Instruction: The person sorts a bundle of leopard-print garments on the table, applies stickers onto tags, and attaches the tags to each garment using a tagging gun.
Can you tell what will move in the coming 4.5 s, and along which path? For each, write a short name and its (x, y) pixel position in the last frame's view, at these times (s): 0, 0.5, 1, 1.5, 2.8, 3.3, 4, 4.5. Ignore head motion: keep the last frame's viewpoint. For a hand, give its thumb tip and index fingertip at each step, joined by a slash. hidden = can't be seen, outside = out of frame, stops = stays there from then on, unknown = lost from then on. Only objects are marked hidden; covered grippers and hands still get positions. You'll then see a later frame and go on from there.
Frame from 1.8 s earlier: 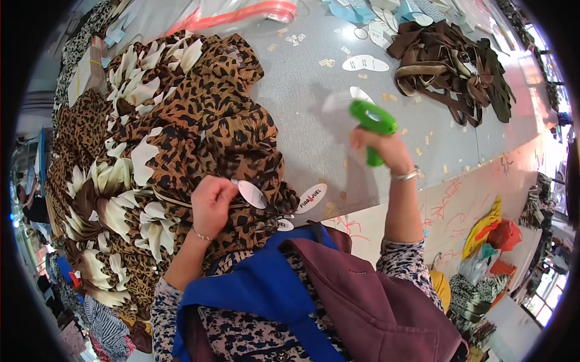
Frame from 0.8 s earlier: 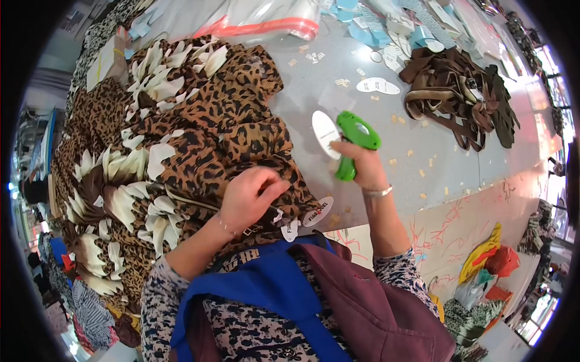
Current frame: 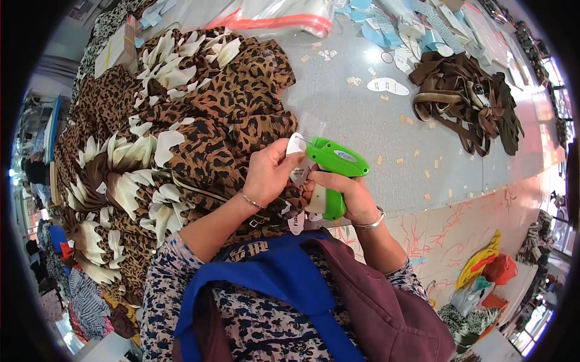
green tagging gun: (335, 167) (350, 168) (369, 200) (360, 194) (303, 151) (288, 154) stops
white oval tag: (296, 152) (330, 157) (369, 198) (341, 189) (274, 149) (259, 155) stops
leopard-print garment: (227, 118) (227, 118) (238, 96) (239, 120) (223, 132) (214, 135) stops
left hand: (299, 155)/(301, 151) (308, 154)/(311, 148) (259, 83)/(269, 67) (256, 120)/(268, 113) (268, 126)/(264, 128) (255, 133)/(260, 137) (255, 134)/(254, 137) (255, 136)/(250, 145)
right hand: (318, 176)/(314, 168) (336, 173)/(327, 171) (358, 199)/(352, 199) (350, 193)/(345, 190) (291, 153)/(285, 157) (274, 158)/(270, 160) (272, 158)/(269, 158) (268, 158)/(265, 161)

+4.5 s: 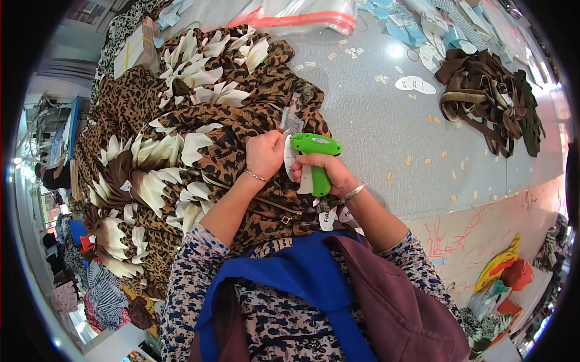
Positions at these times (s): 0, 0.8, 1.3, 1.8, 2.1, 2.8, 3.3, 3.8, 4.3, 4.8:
green tagging gun: (315, 153) (342, 152) (438, 86) (427, 80) (427, 80) (386, 126) (370, 153) (355, 165) (356, 156) (349, 88)
white oval tag: (290, 158) (318, 164) (338, 178) (345, 190) (350, 198) (361, 217) (361, 217) hidden hidden hidden
white oval tag: (424, 87) (424, 87) (424, 87) (416, 83) (416, 84) (344, 132) (306, 124) (298, 121) (311, 135) (320, 78)
leopard-print garment: (243, 136) (258, 131) (283, 134) (262, 175) (266, 176) (255, 167) stops
left hand: (286, 136)/(280, 144) (294, 140)/(292, 142) (307, 171)/(302, 174) (339, 220)/(336, 221) (342, 221)/(339, 220) (340, 145)/(335, 134) (311, 126)/(313, 125) (302, 124)/(305, 122) (311, 139)/(311, 132) (290, 117)/(275, 88)
right hand: (300, 158)/(297, 160) (335, 158)/(328, 158) (430, 92)/(437, 77) (427, 88)/(430, 72) (425, 90)/(430, 75) (372, 146)/(369, 129) (357, 160)/(343, 143) (340, 173)/(330, 156) (346, 158)/(335, 154) (340, 81)/(334, 80)

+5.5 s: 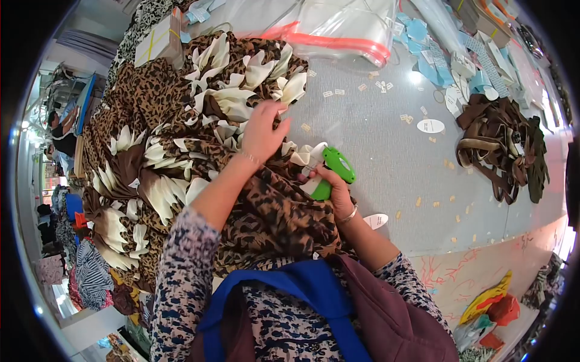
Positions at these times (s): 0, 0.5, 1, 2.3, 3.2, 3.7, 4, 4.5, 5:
green tagging gun: (333, 170) (332, 166) (335, 131) (331, 151) (337, 152) (340, 151) (340, 152) (344, 152) (309, 167)
white oval tag: (316, 154) (314, 151) (321, 117) hidden hidden hidden hidden hidden (282, 158)
leopard-print garment: (245, 104) (251, 99) (253, 119) (226, 150) (216, 152) (198, 154) (157, 178) (151, 209) (174, 210)
left hand: (288, 125)/(283, 112) (269, 105)/(264, 100) (258, 136)/(262, 133) (202, 147)/(209, 138) (202, 161)/(203, 148) (180, 180)/(181, 172) (130, 215)/(132, 212) (111, 230)/(112, 226) (207, 184)/(204, 184)
right hand: (320, 168)/(317, 169) (319, 167)/(315, 169) (320, 127)/(317, 125) (310, 152)/(302, 147) (321, 149)/(312, 143) (324, 147)/(319, 142) (323, 151)/(321, 138) (328, 148)/(327, 141) (302, 169)/(296, 167)

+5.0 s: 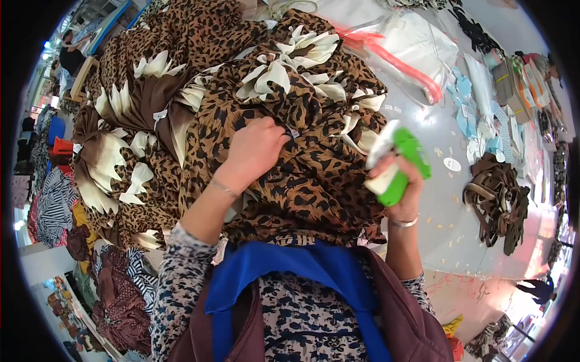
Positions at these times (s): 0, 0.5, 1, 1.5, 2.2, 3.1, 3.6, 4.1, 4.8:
green tagging gun: (404, 160) (333, 162) (326, 162) (324, 162) (324, 162) (327, 163) (324, 166) (341, 173) (458, 159)
white oval tag: (382, 145) (303, 161) (296, 164) (295, 165) (293, 164) (297, 167) (294, 170) (294, 178) (279, 151)
leopard-print garment: (276, 149) (272, 154) (270, 152) (271, 157) (270, 159) (271, 152) (268, 153) (285, 154) (308, 158)
left hand: (288, 139)/(279, 138) (295, 136)/(284, 130) (290, 140)/(281, 138) (286, 136)/(288, 136) (287, 135)/(290, 135) (289, 143)/(293, 134) (293, 150)/(299, 142) (297, 153)/(298, 149) (275, 138)/(274, 139)
right hand: (400, 159)/(390, 156) (325, 165)/(314, 173) (316, 166)/(306, 175) (313, 167)/(304, 176) (311, 168)/(303, 176) (318, 169)/(308, 178) (314, 171)/(304, 180) (332, 176)/(317, 176) (449, 158)/(459, 167)

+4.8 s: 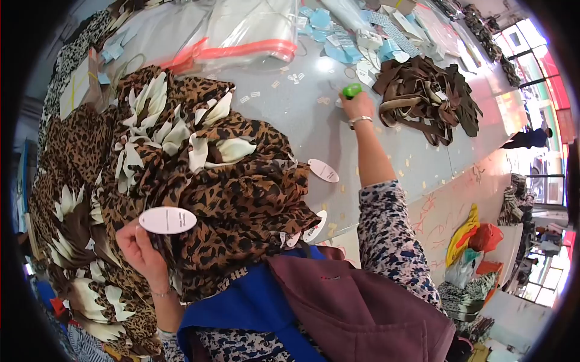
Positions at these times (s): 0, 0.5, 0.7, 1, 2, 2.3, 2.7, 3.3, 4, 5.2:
green tagging gun: (352, 91) (340, 87) (341, 89) (302, 126) (237, 191) (250, 157) (263, 152) (260, 154) (192, 135) (201, 173)
white oval tag: (168, 220) (235, 251) (245, 241) (243, 224) stops
white oval tag: (340, 102) (332, 91) (321, 94) (261, 133) (195, 196) (204, 170) (228, 153) (226, 153) (141, 157) (161, 184)
leopard-print garment: (204, 199) (205, 205) (199, 208) (206, 280) stops
leopard-print garment: (159, 109) (159, 109) (159, 109) (159, 109) (159, 109) (159, 109) (167, 104) (170, 110) (165, 181) (168, 181)
left hand: (138, 230)/(140, 229) (214, 249)/(213, 250) (225, 241)/(220, 239) (228, 209)/(220, 199) (220, 198)/(214, 180) (207, 179)/(214, 167) (169, 91)/(155, 86) (155, 99)/(150, 97) (147, 252)/(144, 251) (179, 261)/(178, 261)
right hand: (340, 97)/(358, 98) (339, 96)/(347, 94) (335, 100)/(344, 93) (284, 140)/(283, 121) (224, 208)/(217, 196) (241, 170)/(237, 170) (251, 160)/(244, 163) (253, 163)/(245, 166) (175, 147)/(173, 129) (193, 192)/(185, 176)

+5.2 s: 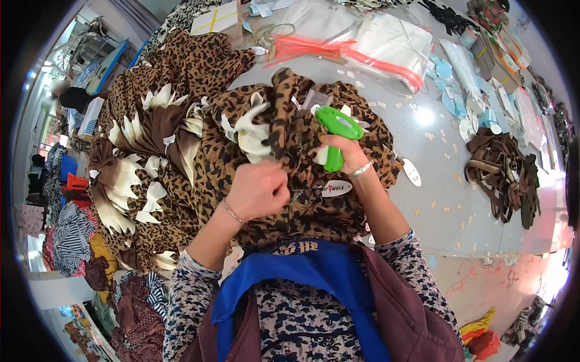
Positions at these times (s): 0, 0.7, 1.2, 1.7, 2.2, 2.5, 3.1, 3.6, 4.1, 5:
green tagging gun: (337, 129) (327, 169) (306, 189) (363, 157) (317, 162) (315, 163) (312, 164) (315, 164) (377, 174) (330, 99)
white oval tag: (315, 112) (314, 148) (292, 169) (334, 141) (291, 165) (290, 167) (285, 171) (291, 174) (305, 173) (256, 208)
leopard-print garment: (281, 131) (303, 138) (303, 137) (291, 140) (288, 136) (288, 135) (279, 136) (278, 133) (283, 130) (272, 139)
left hand: (281, 182)/(279, 181) (297, 136)/(293, 126) (282, 150)/(279, 146) (285, 140)/(284, 146) (283, 146)/(285, 148) (281, 147)/(282, 148) (282, 153)/(279, 157) (285, 156)/(282, 154) (279, 162)/(278, 163) (219, 208)/(221, 204)
right hand: (323, 139)/(320, 126) (312, 179)/(316, 158) (296, 197)/(301, 167) (343, 158)/(336, 160) (306, 166)/(300, 173) (302, 170)/(299, 173) (299, 168)/(297, 176) (307, 169)/(304, 176) (372, 186)/(353, 169) (312, 108)/(321, 90)

